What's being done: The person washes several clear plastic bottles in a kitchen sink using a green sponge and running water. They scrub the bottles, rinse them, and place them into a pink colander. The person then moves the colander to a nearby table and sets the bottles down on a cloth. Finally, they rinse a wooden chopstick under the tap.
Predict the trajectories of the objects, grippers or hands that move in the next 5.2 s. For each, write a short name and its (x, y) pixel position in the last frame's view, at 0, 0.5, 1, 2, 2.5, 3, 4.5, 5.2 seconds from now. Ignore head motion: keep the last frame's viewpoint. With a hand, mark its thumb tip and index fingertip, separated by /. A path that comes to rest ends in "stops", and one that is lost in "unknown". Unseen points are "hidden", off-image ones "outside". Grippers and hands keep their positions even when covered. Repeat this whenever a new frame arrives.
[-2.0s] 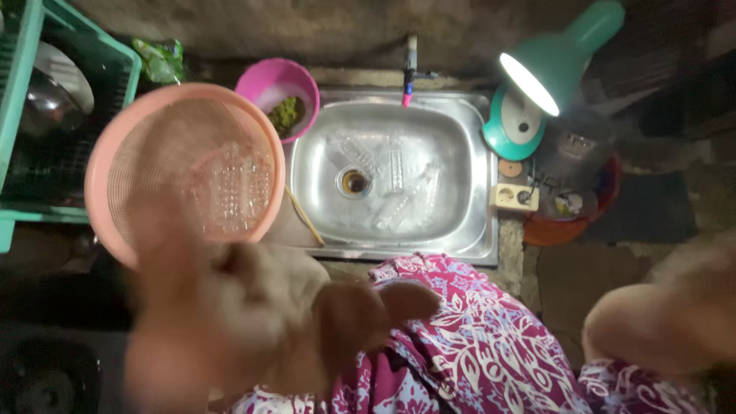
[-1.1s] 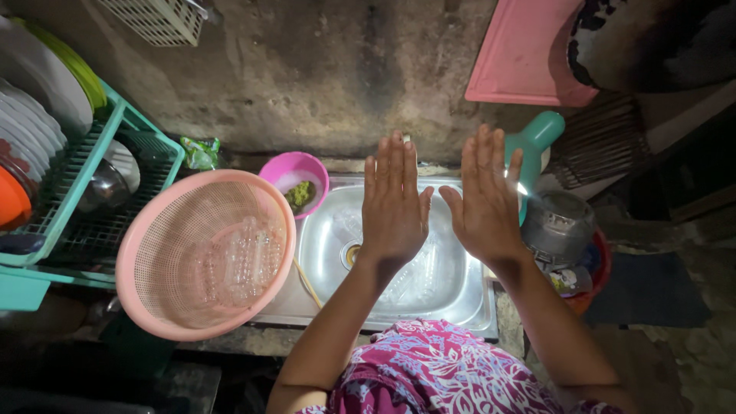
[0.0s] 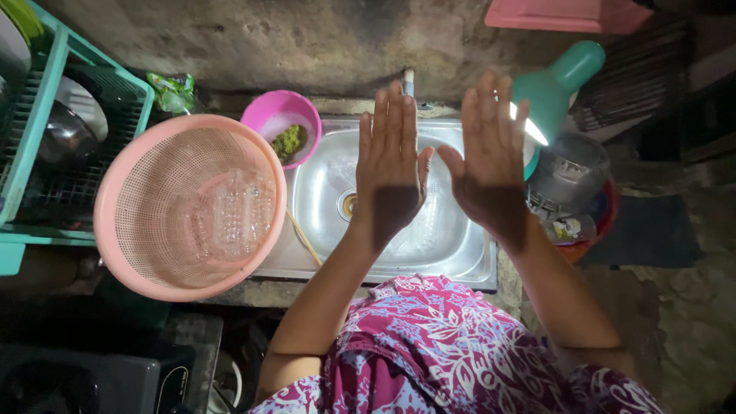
left hand: (427, 151)/(405, 100) (406, 178)/(390, 144) (406, 207)/(396, 181) (379, 232)/(373, 223) (356, 215)/(349, 203) (245, 215)/(212, 204) (251, 226)/(206, 217) (368, 190)/(358, 180)
right hand: (439, 152)/(471, 94) (415, 178)/(429, 142) (421, 200)/(421, 182) (427, 231)/(425, 228) (417, 229)/(419, 225) (448, 249)/(446, 226) (428, 256)/(424, 237) (423, 202)/(419, 198)

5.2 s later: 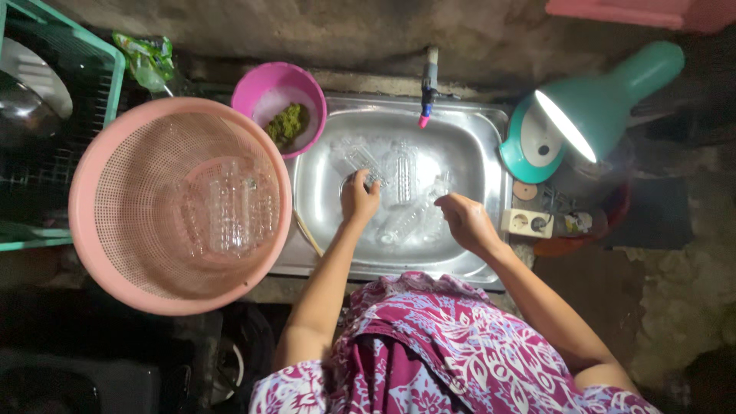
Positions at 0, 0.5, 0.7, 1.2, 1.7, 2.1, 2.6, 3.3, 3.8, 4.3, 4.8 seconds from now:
green sponge: (286, 123) (286, 123) (286, 123) (286, 123) (286, 123) (286, 123) (286, 139) (381, 154) (395, 179) (399, 192) (412, 186)
clear plastic bottle: (358, 158) (358, 158) (358, 158) (370, 178) (369, 194) (366, 204) (360, 205) (370, 167) (391, 180) (390, 171) (402, 173)
left hand: (378, 183)/(366, 171) (379, 170)/(343, 166) (380, 164)/(339, 164) (384, 189)/(365, 178) (381, 213)/(356, 180) (385, 218)/(358, 195) (376, 209)/(349, 179) (370, 168)/(360, 154) (386, 183)/(383, 165) (387, 180)/(380, 161) (396, 181)/(391, 164)
right hand: (443, 210)/(438, 205) (419, 195)/(416, 185) (409, 188)/(406, 179) (413, 194)/(412, 188) (411, 176)/(412, 172) (318, 164)/(308, 140) (288, 143)/(273, 140) (386, 139)/(380, 139) (394, 185)/(392, 166) (394, 202)/(393, 183) (402, 194)/(407, 173)

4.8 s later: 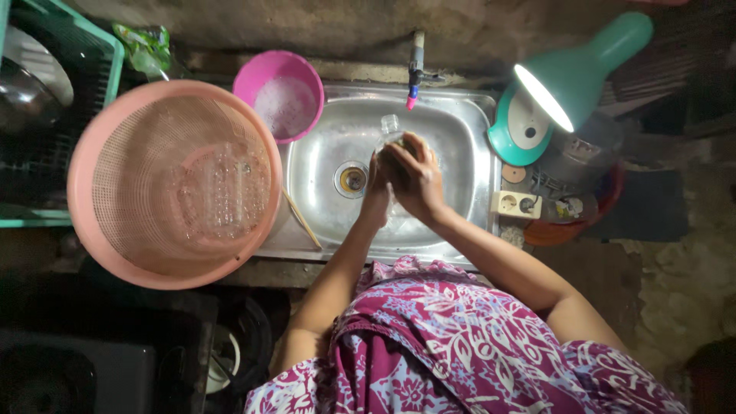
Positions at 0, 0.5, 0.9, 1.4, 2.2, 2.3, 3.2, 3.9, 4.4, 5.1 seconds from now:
green sponge: (397, 159) (424, 124) (421, 121) (434, 123) (405, 181) (403, 178) (423, 199) (419, 184) (414, 181) (433, 180)
clear plastic bottle: (391, 155) (408, 182) (408, 174) (411, 171) (386, 155) (384, 153) (359, 180) (366, 192) (346, 197) (346, 197)
left hand: (384, 160)/(381, 146) (400, 186)/(411, 175) (429, 195)/(388, 153) (420, 176)/(404, 151) (368, 141)/(390, 140) (372, 144)/(395, 143) (374, 194)/(346, 170) (375, 207)/(351, 173) (386, 205)/(377, 180) (415, 219)/(397, 185)
right hand: (389, 169)/(393, 147) (413, 134)/(410, 120) (408, 136)/(419, 114) (420, 133)/(426, 113) (395, 197)/(401, 177) (405, 188)/(409, 166) (423, 182)/(417, 187) (421, 166)/(412, 174) (418, 165)/(409, 170) (438, 160)/(426, 169)

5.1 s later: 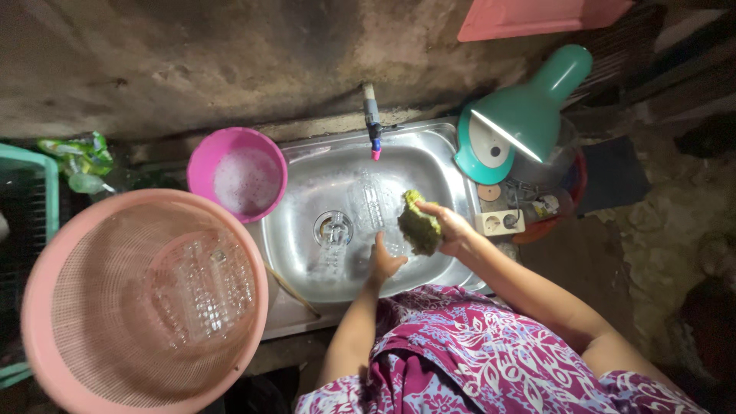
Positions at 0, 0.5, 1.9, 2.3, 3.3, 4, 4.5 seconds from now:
green sponge: (419, 223) (388, 224) (402, 169) (412, 166) (397, 201) (406, 260) (418, 190)
clear plastic bottle: (391, 247) (375, 221) (416, 274) (415, 264) (406, 266) (384, 243) (416, 270)
left hand: (407, 255)/(380, 225) (368, 231)/(370, 212) (397, 255)/(406, 232) (420, 257)/(387, 216) (380, 218)/(377, 200) (353, 205)/(377, 192) (405, 259)/(390, 207)
right hand: (419, 202)/(408, 211) (390, 229)/(383, 217) (389, 189)/(385, 170) (396, 189)/(409, 150) (395, 205)/(394, 187) (394, 271)/(397, 256) (410, 208)/(409, 168)

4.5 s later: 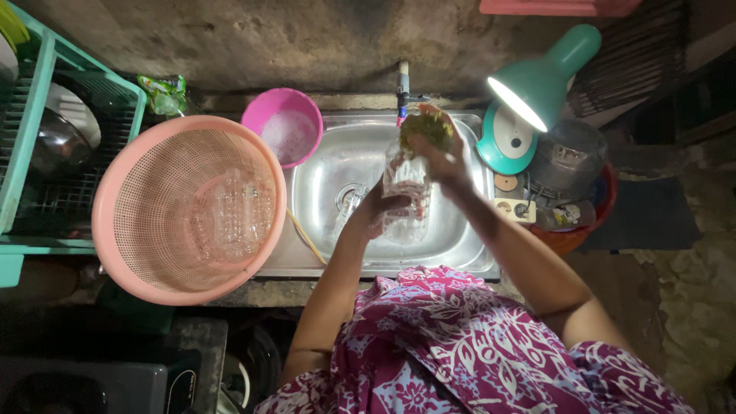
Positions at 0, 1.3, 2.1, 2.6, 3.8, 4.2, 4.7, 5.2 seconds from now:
green sponge: (424, 130) (408, 173) (424, 195) (444, 198) (417, 188) (421, 190) (423, 178) (396, 175)
clear plastic bottle: (407, 178) (379, 161) (348, 174) (336, 198) (330, 207) stops
left hand: (407, 202)/(403, 160) (381, 165)/(378, 158) (359, 190)/(328, 167) (347, 211)/(323, 191) (398, 198)/(380, 169) (405, 200)/(380, 168) (393, 196)/(387, 183) (382, 188)/(398, 185)
right hand: (415, 143)/(420, 111) (403, 177)/(407, 163) (416, 198)/(421, 184) (438, 191)/(434, 195) (413, 179)/(409, 184) (418, 181)/(414, 185) (417, 168)/(416, 171) (390, 178)/(398, 163)

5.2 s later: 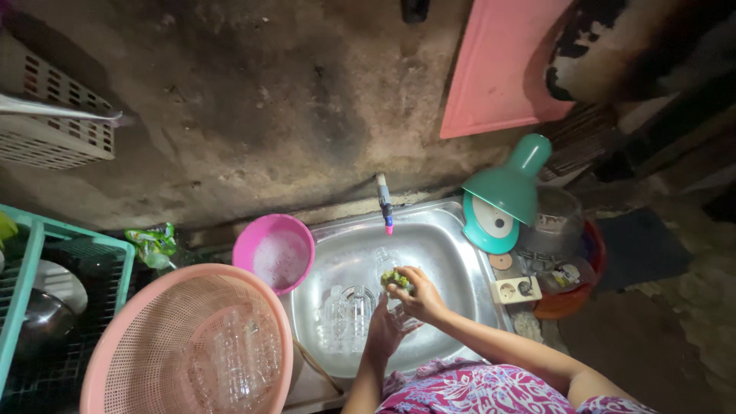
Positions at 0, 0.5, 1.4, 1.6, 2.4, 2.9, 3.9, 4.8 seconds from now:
green sponge: (397, 282) (395, 295) (398, 307) (400, 305) (415, 258) (430, 242) (429, 240) (400, 287)
clear plastic bottle: (393, 297) (389, 294) (389, 291) (391, 292) (419, 303) (430, 307) (427, 316) (390, 291)
left hand: (386, 297)/(399, 287) (394, 301)/(390, 285) (377, 295)/(396, 286) (380, 294)/(399, 284) (438, 318)/(403, 282) (442, 338)/(423, 287) (422, 324)/(431, 295) (378, 277)/(387, 268)
right hand: (392, 287)/(396, 269) (394, 306)/(393, 281) (399, 316)/(394, 293) (401, 310)/(395, 289) (409, 267)/(410, 245) (422, 253)/(412, 235) (421, 255)/(414, 241) (394, 302)/(397, 274)

